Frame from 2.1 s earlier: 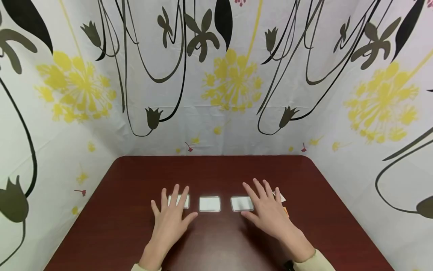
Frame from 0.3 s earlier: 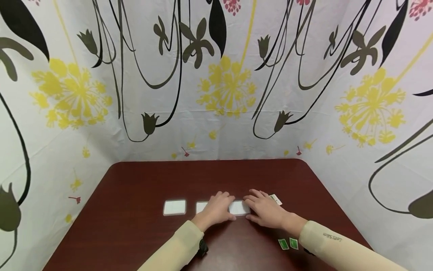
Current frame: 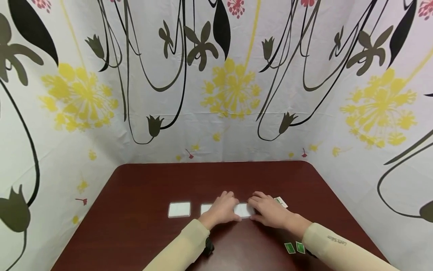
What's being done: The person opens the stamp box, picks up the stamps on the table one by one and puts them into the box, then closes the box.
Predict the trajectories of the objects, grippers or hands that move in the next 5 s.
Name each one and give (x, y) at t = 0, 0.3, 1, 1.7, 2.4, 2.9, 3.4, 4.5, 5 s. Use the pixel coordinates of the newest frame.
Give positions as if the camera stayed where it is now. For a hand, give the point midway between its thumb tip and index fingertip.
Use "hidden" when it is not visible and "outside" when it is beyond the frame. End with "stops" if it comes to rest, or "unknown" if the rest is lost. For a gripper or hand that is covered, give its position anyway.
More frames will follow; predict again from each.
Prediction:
clear plastic box lid: (244, 209) (244, 210) (245, 209) (246, 209) (246, 210) (245, 210) (245, 209) (246, 207) (246, 199)
left hand: (244, 213) (244, 213) (241, 215) (243, 214) (243, 217) (243, 215) (243, 214) (243, 212) (242, 204)
right hand: (252, 211) (252, 212) (252, 211) (255, 213) (255, 215) (252, 213) (251, 212) (251, 210) (254, 201)

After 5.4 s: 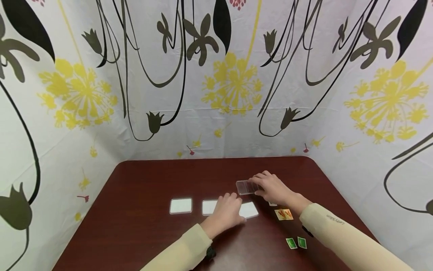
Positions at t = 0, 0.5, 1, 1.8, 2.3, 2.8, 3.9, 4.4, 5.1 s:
left hand: (247, 215) (244, 217) (244, 216) (245, 211) (232, 199) (216, 205) (215, 212) stops
right hand: (255, 188) (248, 184) (248, 184) (247, 182) (244, 180) (228, 198) (223, 212) stops

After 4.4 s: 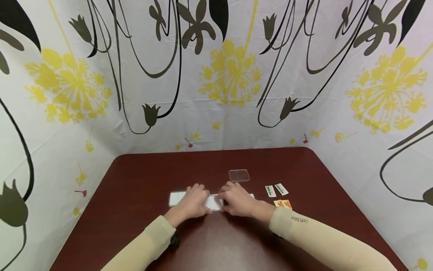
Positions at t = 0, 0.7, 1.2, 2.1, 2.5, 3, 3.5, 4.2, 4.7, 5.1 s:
clear plastic box lid: (214, 202) (214, 202) (214, 201) (213, 186) (212, 178) (211, 172) (212, 175) stops
left hand: (214, 207) (214, 207) (214, 205) (212, 188) (211, 180) (210, 173) (212, 178) (212, 179) (207, 178) (197, 178)
right hand: (222, 205) (222, 205) (222, 204) (222, 188) (221, 180) (219, 174) (220, 177) (220, 179) (220, 174) (213, 174)

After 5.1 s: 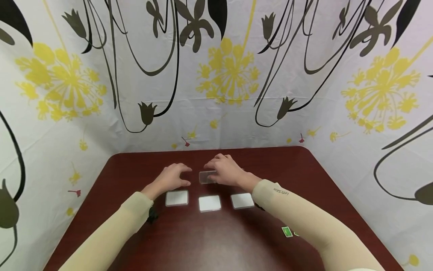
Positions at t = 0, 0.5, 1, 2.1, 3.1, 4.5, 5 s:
clear plastic box lid: (177, 198) (177, 198) (176, 198) (176, 197) (176, 199) (179, 182) (179, 173)
left hand: (195, 177) (177, 187) (177, 198) (177, 200) (177, 202) (177, 182) (178, 173)
right hand: (210, 173) (194, 184) (187, 198) (186, 202) (186, 204) (187, 185) (188, 176)

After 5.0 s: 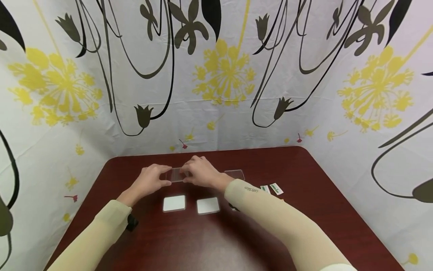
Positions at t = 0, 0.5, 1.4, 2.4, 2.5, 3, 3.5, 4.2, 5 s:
clear plastic box lid: (176, 175) (177, 176) (179, 182) (183, 181) stops
left hand: (176, 175) (178, 176) (179, 183) (195, 177) (199, 179) (228, 190) (236, 198) (239, 202) (240, 202)
right hand: (185, 178) (187, 178) (188, 184) (211, 184) (216, 183) (240, 183) (264, 184) (267, 189) (271, 185)

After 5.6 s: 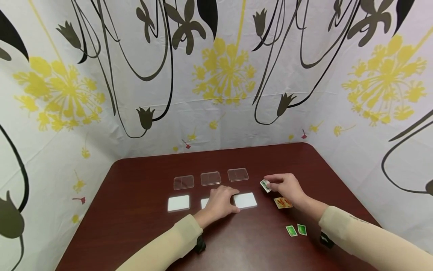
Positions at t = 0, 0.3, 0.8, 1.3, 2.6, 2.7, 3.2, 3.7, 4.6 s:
white and green stamp: (266, 186) (261, 188) (257, 194) (252, 198) stops
right hand: (270, 182) (266, 185) (260, 190) (256, 196) (253, 198) (253, 197) (252, 199) (252, 198) (251, 195)

